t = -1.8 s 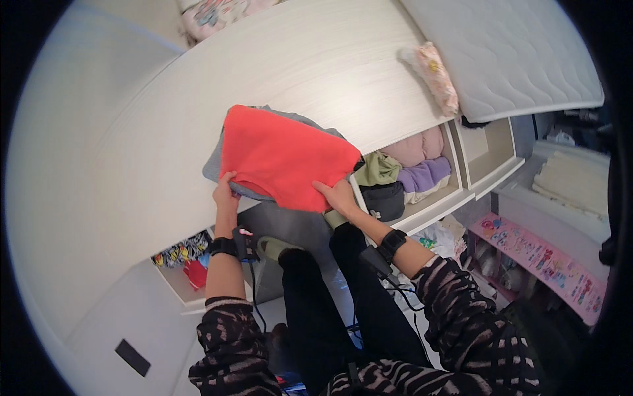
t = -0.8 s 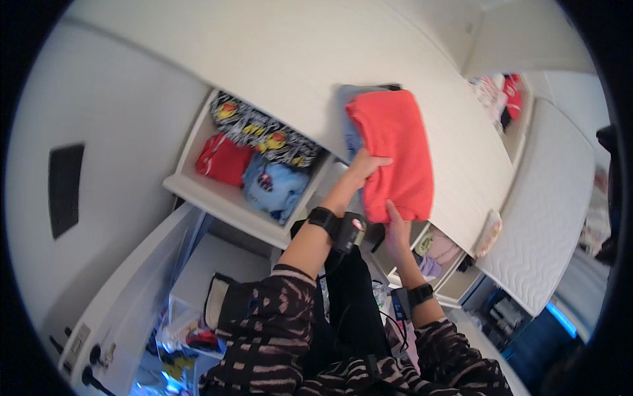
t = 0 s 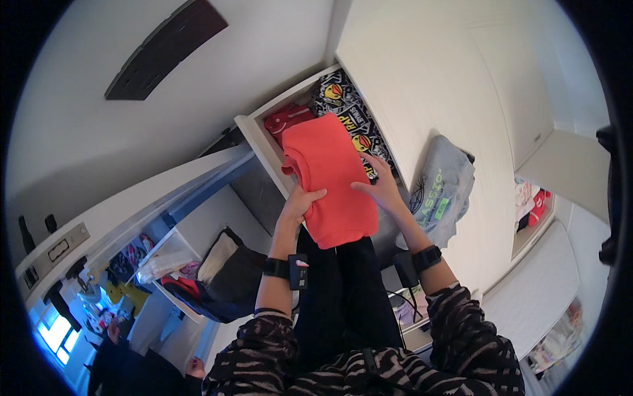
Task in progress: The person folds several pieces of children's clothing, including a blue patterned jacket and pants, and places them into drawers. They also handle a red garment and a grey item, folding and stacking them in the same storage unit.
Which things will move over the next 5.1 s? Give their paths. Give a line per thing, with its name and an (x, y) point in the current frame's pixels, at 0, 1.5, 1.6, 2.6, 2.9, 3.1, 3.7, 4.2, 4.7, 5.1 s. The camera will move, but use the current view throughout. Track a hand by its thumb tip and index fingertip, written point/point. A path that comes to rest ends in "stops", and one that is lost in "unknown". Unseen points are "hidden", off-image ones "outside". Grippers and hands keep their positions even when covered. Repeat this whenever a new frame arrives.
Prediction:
coral folded sweater: (331, 178) (317, 185) (316, 183) (307, 148) (313, 142) (309, 141) (301, 136) (297, 127) (297, 121) (290, 124)
red jacket with white trim: (287, 119) (291, 130) (291, 130) (368, 82) (377, 100) (381, 106) (368, 110) (363, 111) (360, 111) (327, 117)
left hand: (326, 190)/(319, 173) (325, 200)/(314, 188) (325, 200)/(313, 188) (304, 156)/(298, 150) (300, 140)/(299, 138) (293, 128)/(290, 127) (285, 142)/(281, 133) (287, 124)/(278, 124) (306, 144)/(291, 130) (292, 141)/(297, 140)
right hand: (354, 186)/(367, 156) (304, 136)/(303, 115) (304, 135)/(301, 112) (383, 97)/(390, 90) (392, 119)/(398, 113) (394, 125)/(402, 120) (379, 141)/(385, 137) (376, 140)/(382, 135) (375, 141)/(381, 134) (348, 151)/(354, 133)

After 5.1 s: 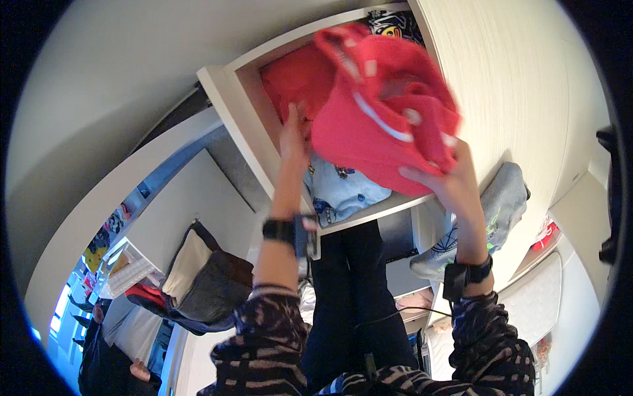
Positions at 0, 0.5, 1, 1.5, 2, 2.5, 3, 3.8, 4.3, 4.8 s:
red jacket with white trim: (381, 107) (304, 102) (305, 87) (310, 91) (318, 90) stops
grey printed sweatshirt with plaid trim: (497, 210) (497, 210) (497, 210) (497, 210) (489, 227) (477, 228) (382, 135) (500, 159) (513, 177) (586, 235)
left hand: (294, 108)/(302, 103) (313, 140)/(292, 131) (316, 124)/(295, 99) (313, 132)/(301, 104) (470, 225)/(467, 209) (449, 231)/(434, 214) (281, 142)/(268, 109) (457, 219)/(473, 212) (456, 155)/(496, 104) (543, 92)/(516, 98)
right hand: (399, 173)/(413, 135) (321, 64)/(325, 47) (320, 105)/(326, 86) (461, 229)/(462, 218) (491, 240)/(489, 243) (467, 276)/(456, 244) (399, 196)/(417, 142) (509, 234)/(483, 211) (486, 215)/(466, 204) (536, 277)/(542, 269)

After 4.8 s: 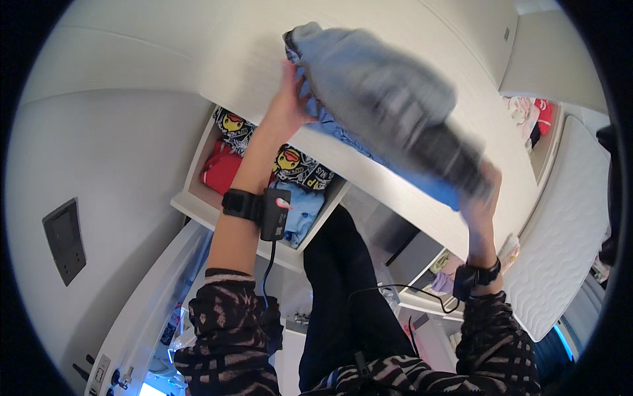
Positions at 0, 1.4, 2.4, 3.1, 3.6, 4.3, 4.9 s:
grey printed sweatshirt with plaid trim: (381, 104) (412, 141) (272, 189) (227, 181) (225, 184) (224, 179) (239, 167)
left hand: (279, 66)/(308, 73) (416, 176)/(428, 147) (268, 224)/(254, 194) (252, 196)/(230, 207) (233, 204)/(219, 182) (234, 194)/(207, 178) (260, 192)/(238, 157)
right hand: (441, 181)/(439, 168) (448, 175)/(433, 173) (315, 191)/(314, 181) (252, 159)/(254, 145) (246, 168)/(244, 153) (253, 161)/(237, 146) (263, 158)/(241, 143)

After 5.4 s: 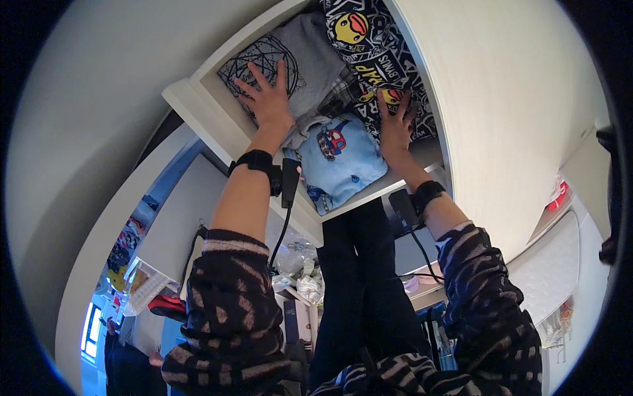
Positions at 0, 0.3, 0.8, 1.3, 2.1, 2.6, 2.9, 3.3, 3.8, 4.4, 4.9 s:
grey printed sweatshirt with plaid trim: (289, 74) (286, 74) (285, 89) (285, 89) (285, 89) (285, 89) (285, 89) hidden hidden hidden hidden
peach floral garment: (473, 282) (473, 282) (473, 282) (473, 282) (473, 282) (473, 282) (473, 282) (473, 281) (474, 311) (517, 278) (513, 246)
left hand: (290, 118)/(283, 63) (287, 122)/(281, 71) (359, 178)/(338, 186) (337, 163)/(316, 160) (390, 265)/(382, 260) (390, 266)/(384, 261) (436, 285)/(432, 282) (463, 278)/(471, 262) (466, 301)/(471, 288) (507, 272)/(506, 261) (537, 205)/(536, 199)
right hand: (393, 124)/(380, 90) (388, 133)/(377, 101) (358, 223)/(362, 212) (371, 265)/(373, 256) (369, 294)/(367, 291) (381, 294)/(380, 290) (391, 293)/(389, 289) (404, 304)/(403, 300) (464, 310)/(464, 308) (515, 273)/(513, 262) (508, 245)/(505, 239)

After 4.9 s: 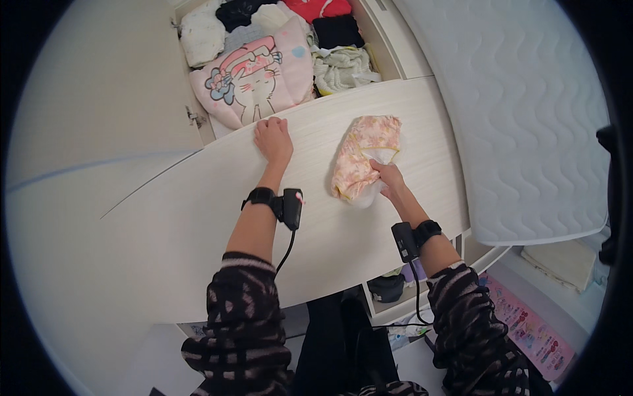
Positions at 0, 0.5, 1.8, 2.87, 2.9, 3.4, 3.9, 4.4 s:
peach floral garment: (364, 156) (365, 155) (350, 70) (349, 78) (347, 77) (347, 74) (349, 77) (368, 58)
right hand: (368, 159)/(366, 156) (370, 157)/(369, 154) (344, 88)/(361, 55) (339, 90)/(363, 63) (338, 90)/(362, 62) (328, 82)/(348, 76) (329, 78)/(355, 70) (362, 87)/(347, 87)

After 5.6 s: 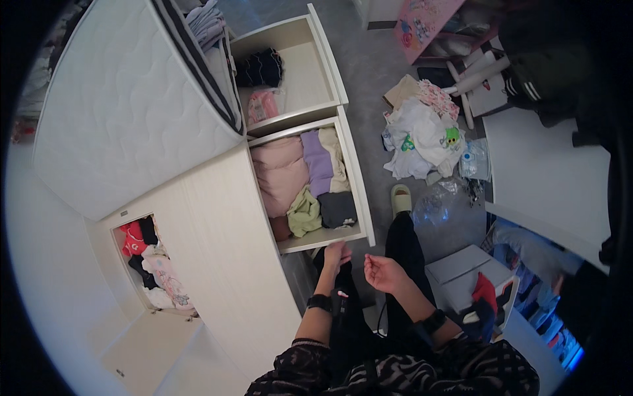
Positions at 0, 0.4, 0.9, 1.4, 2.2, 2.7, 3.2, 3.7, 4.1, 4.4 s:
pale lavender folded clothes: (205, 24) (205, 24) (205, 24) (205, 24) (189, 35) (199, 28) (260, 19) (309, 64) (324, 78) (330, 81)
left hand: (342, 240)/(344, 242) (367, 207)/(361, 214) (331, 150)/(335, 156) (259, 61)/(270, 69) (201, 59)/(204, 66) (214, 51)/(214, 58) (292, 38)/(287, 49) (334, 63)/(328, 75) (346, 75)/(337, 88) (350, 79)/(341, 90)
right hand: (371, 255)/(367, 256) (460, 192)/(457, 191) (440, 118)/(436, 117) (361, 46)/(356, 45) (329, 6)/(326, 6) (327, 4)/(326, 5) (274, 2)/(270, 5) (330, 49)/(317, 44) (330, 62)/(324, 59) (333, 54)/(325, 56)

